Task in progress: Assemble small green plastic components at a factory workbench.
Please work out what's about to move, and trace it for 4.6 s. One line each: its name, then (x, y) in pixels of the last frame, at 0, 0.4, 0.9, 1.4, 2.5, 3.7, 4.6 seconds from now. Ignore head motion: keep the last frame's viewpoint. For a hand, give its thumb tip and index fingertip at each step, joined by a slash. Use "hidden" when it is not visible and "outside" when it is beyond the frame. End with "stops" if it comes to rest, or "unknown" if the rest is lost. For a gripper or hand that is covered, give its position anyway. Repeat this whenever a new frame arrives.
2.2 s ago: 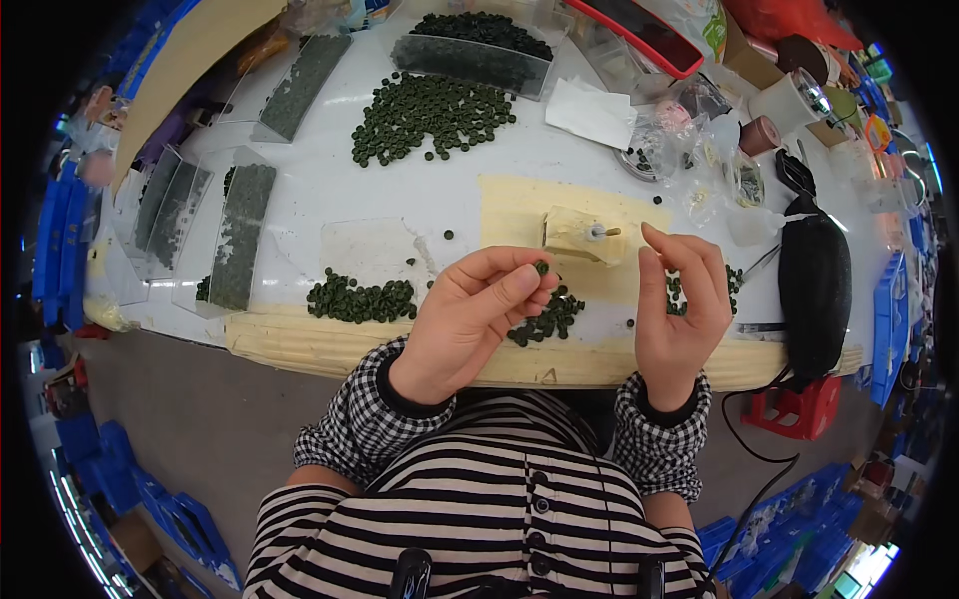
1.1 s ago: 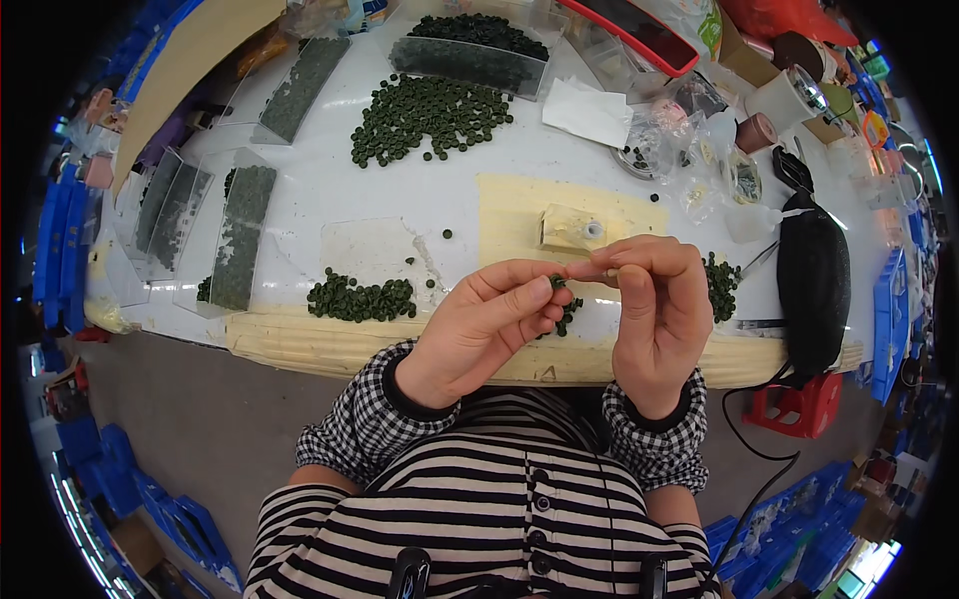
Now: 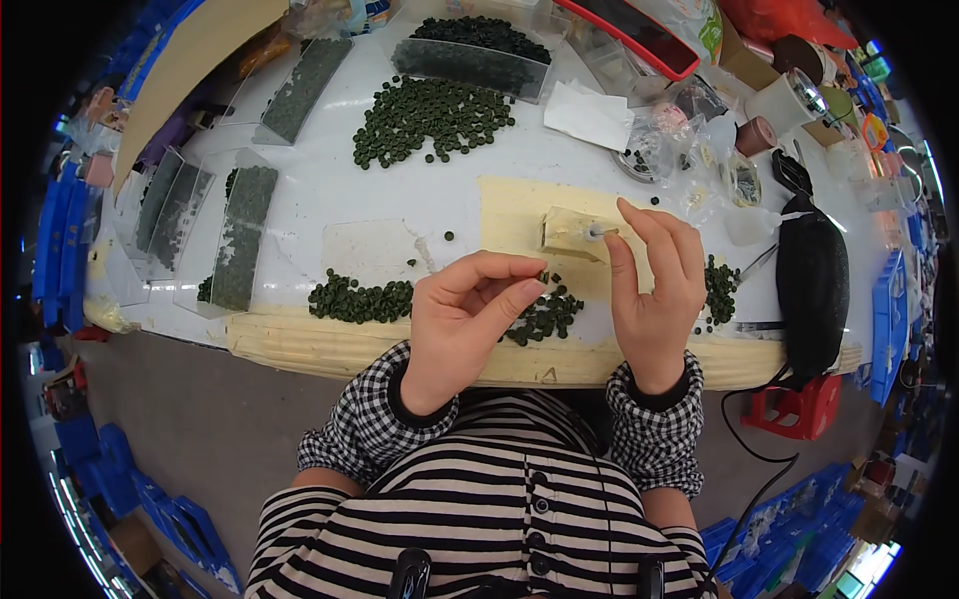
small round green plastic component: (544, 277) (549, 283) (551, 287) (552, 295) (554, 302) (554, 306) (554, 315)
left hand: (532, 293)/(536, 263) (536, 297)/(539, 271) (538, 303)/(542, 276) (539, 309)/(546, 288) (537, 314)/(546, 292) (535, 318)/(545, 299) (535, 326)/(545, 307)
right hand: (616, 238)/(626, 215) (559, 319)/(560, 281) (557, 322)/(559, 283) (556, 325)/(558, 290) (553, 336)/(556, 298) (556, 337)/(558, 303) (554, 343)/(554, 315)

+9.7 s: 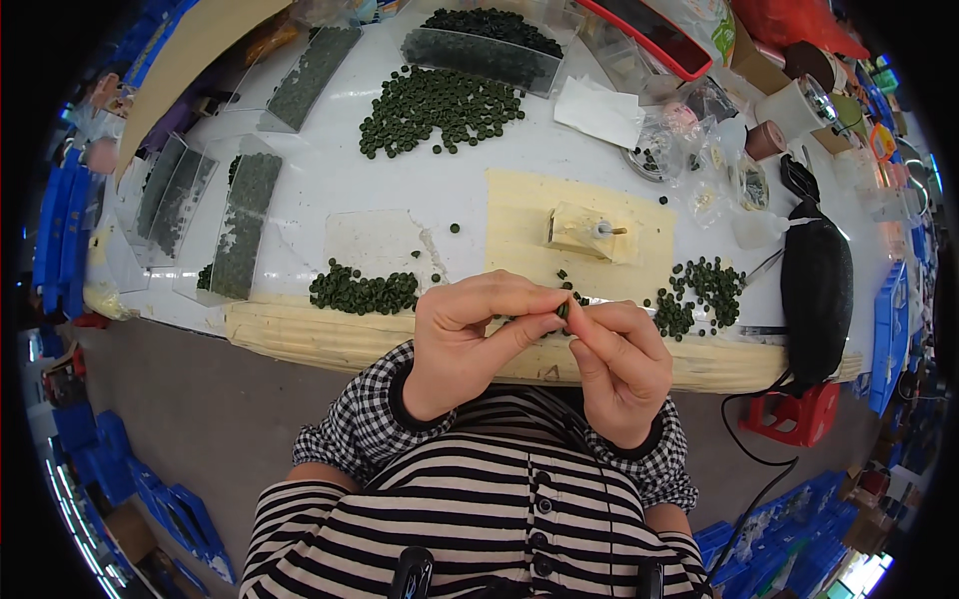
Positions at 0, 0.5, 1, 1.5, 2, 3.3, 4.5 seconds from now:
small round green plastic component: (562, 310) (562, 306) (564, 303) (565, 300) (559, 299) (561, 302) (464, 236)
left hand: (546, 326)/(561, 296) (547, 322)/(560, 293) (547, 315)/(557, 290) (550, 313)/(560, 291) (542, 312)/(552, 290) (544, 314)/(555, 293) (423, 322)/(425, 286)

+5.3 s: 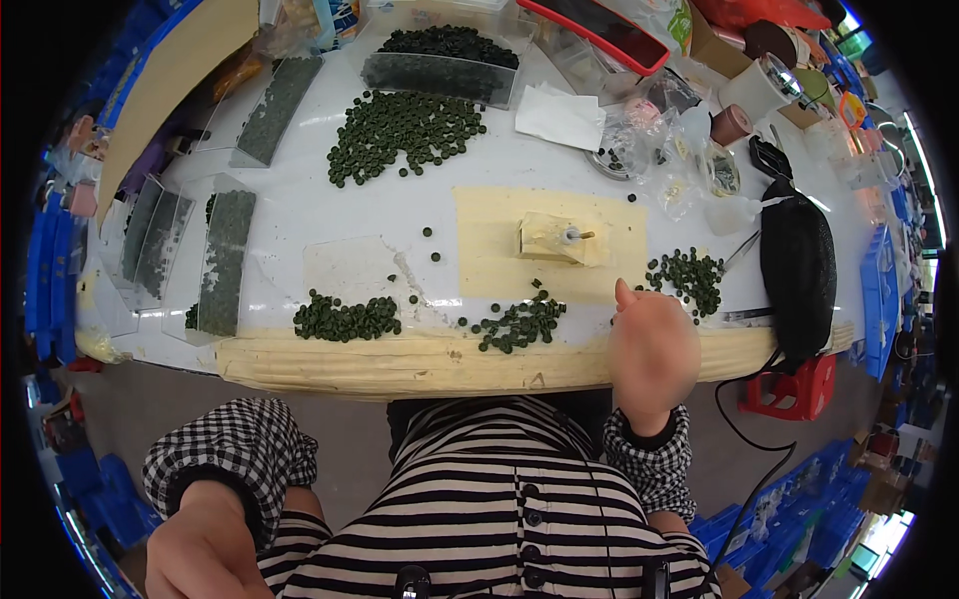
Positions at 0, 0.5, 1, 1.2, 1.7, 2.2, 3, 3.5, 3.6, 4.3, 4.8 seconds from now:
right hand: (615, 316)/(621, 285) (602, 315)/(604, 293) (577, 307)/(580, 292) (559, 297)/(566, 287) (545, 287)/(552, 281) (549, 301)/(556, 290) (578, 304)/(582, 293) (548, 337)/(551, 306) (550, 336)/(553, 307) stops

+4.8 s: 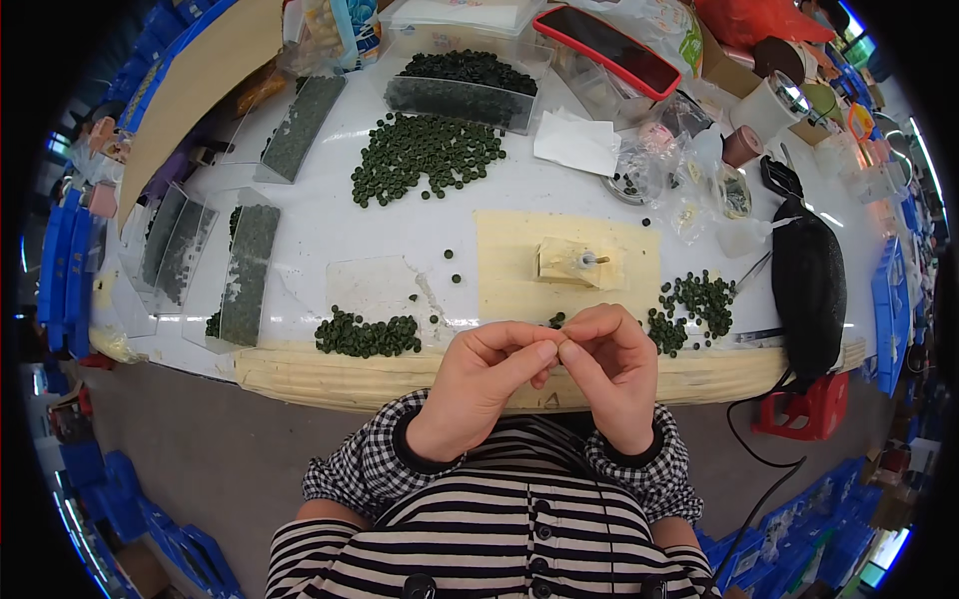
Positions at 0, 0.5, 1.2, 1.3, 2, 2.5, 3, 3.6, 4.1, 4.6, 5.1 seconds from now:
small round green plastic component: hidden hidden hidden hidden hidden hidden hidden hidden (583, 322) (565, 354) (546, 332)
left hand: (545, 347)/(562, 337) (538, 344)/(559, 335) (543, 355)/(560, 346) (544, 355)/(560, 346) (541, 356)/(561, 349) (542, 355)/(563, 349) (543, 362)/(563, 354) (549, 368)/(569, 360) (490, 330)/(491, 310) (547, 365)/(556, 329) (529, 336)/(551, 318)
right hand: (563, 350)/(569, 336) (565, 350)/(567, 334) (564, 356)/(567, 341) (568, 357)/(568, 340) (570, 357)/(569, 340) (569, 360)/(570, 342) (567, 363)/(572, 349) (573, 363)/(576, 350) (598, 329)/(595, 317) (572, 360)/(568, 339) (570, 354)/(574, 335)

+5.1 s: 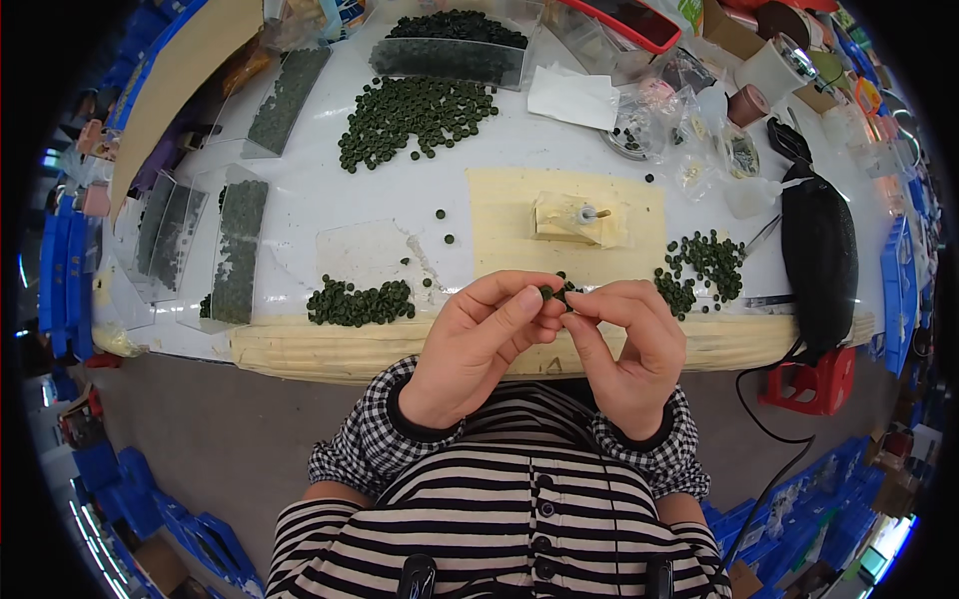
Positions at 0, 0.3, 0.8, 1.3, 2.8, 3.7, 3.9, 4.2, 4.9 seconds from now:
thin wooden glue applicator stick: (601, 213) (601, 213) (601, 213) (601, 213) (601, 213) (577, 278) (577, 277) (585, 274) (598, 219)
left hand: (527, 296)/(551, 277) (533, 309)/(543, 284) (544, 317)/(555, 285) (539, 309)/(557, 287) (516, 287)/(537, 261) (526, 294)/(547, 267) unknown
right hand: (572, 316)/(575, 295) (567, 318)/(568, 298) (568, 316)/(573, 300) (569, 311)/(572, 296) (612, 225)/(618, 202) (602, 272)/(594, 261) (598, 273)/(590, 261) (608, 268)/(603, 254) (609, 242)/(614, 210)

